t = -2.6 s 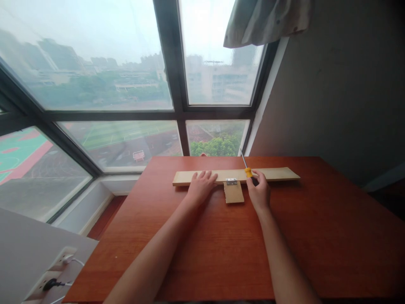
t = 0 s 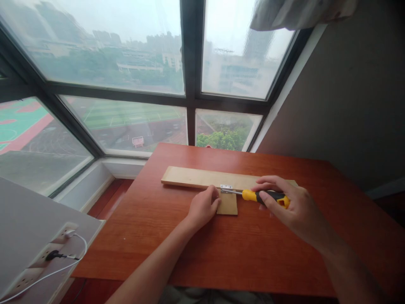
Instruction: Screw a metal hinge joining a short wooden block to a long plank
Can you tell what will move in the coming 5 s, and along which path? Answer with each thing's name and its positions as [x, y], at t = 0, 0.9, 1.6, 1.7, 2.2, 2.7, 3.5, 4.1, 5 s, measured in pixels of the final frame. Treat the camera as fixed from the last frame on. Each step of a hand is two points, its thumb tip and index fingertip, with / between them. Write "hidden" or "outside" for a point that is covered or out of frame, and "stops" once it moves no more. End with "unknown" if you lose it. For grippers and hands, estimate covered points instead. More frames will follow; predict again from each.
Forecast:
yellow and black screwdriver: [256, 196] [235, 185] [235, 180] [237, 178] [237, 172] [236, 173] [238, 174] [238, 175] [243, 177]
left hand: [218, 201]/[217, 199] [218, 200]/[217, 196] [219, 200]/[218, 195] [220, 200]/[219, 195] [223, 200]/[220, 194] [227, 206]/[227, 192] [227, 206]/[225, 194] [227, 207]/[228, 195] [229, 204]/[228, 194]
right hand: [260, 193]/[256, 184] [243, 191]/[226, 180] [236, 172]/[233, 167] [240, 173]/[234, 161] [239, 167]/[232, 155] [237, 165]/[231, 155] [232, 168]/[232, 156] [235, 166]/[235, 163] [240, 169]/[237, 163]

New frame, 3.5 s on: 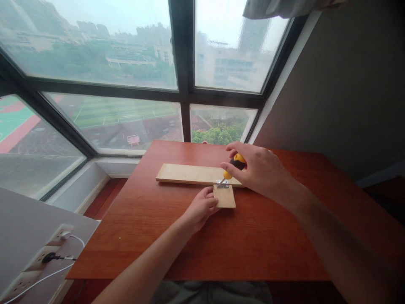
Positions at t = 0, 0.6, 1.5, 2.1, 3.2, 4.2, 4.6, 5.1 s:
right hand: [226, 163]/[226, 152] [229, 161]/[229, 158] [233, 164]/[231, 158] [236, 168]/[228, 155] [236, 172]/[228, 159] [236, 168]/[231, 159] [234, 169]/[234, 163] [236, 167]/[233, 162]

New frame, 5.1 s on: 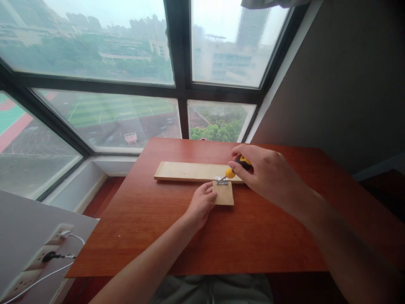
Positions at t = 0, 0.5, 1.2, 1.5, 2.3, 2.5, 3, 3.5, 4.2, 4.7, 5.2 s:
right hand: [236, 163]/[233, 158] [238, 163]/[232, 153] [233, 160]/[232, 153] [234, 165]/[230, 150] [236, 165]/[229, 148] [236, 158]/[230, 149] [238, 160]/[230, 150] [238, 164]/[227, 145] stops

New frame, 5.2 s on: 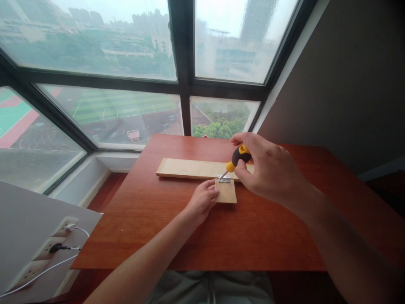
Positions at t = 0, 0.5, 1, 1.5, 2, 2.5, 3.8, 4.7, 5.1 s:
right hand: [239, 160]/[232, 143] [236, 159]/[231, 143] [235, 154]/[234, 142] [236, 151]/[233, 140] [240, 153]/[232, 139] [241, 158]/[231, 138] [238, 156]/[230, 137] [232, 151]/[232, 136] [232, 149]/[232, 139]

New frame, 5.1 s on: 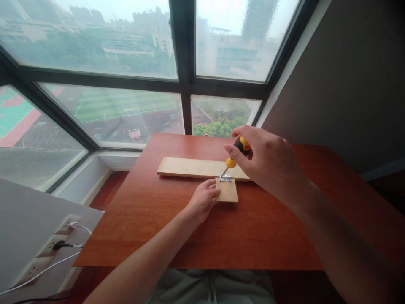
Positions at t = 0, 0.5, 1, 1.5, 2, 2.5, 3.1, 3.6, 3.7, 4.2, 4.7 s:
yellow and black screwdriver: [234, 156] [235, 156] [235, 154] [235, 153] [246, 151] hidden hidden hidden [249, 180] [252, 182] [256, 180]
small metal screw: hidden hidden [220, 180] [220, 180] [220, 179] hidden hidden hidden [243, 183] [246, 184] [244, 187]
right hand: [233, 147]/[233, 138] [238, 147]/[233, 135] [241, 152]/[234, 133] [240, 150]/[236, 135] [247, 148]/[243, 128] [217, 172]/[226, 174] [221, 176]/[224, 178] [242, 177]/[241, 181] [247, 181]/[245, 185] [248, 185]/[245, 185] [253, 181]/[245, 178]

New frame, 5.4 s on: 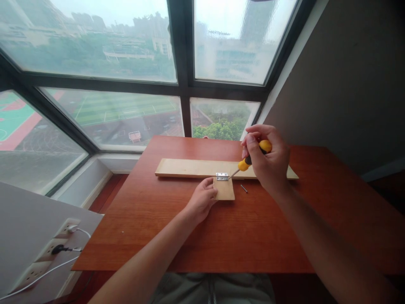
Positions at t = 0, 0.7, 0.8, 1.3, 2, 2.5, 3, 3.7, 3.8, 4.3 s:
yellow and black screwdriver: [249, 159] [242, 159] stops
right hand: [249, 137]/[247, 133] [240, 145]/[237, 135] [236, 146]/[237, 135] [245, 155]/[237, 140] [238, 151]/[240, 137] [241, 152]/[237, 143] [244, 154]/[239, 144] [241, 152]/[241, 147] [245, 155]/[239, 146] [246, 157]/[239, 144]

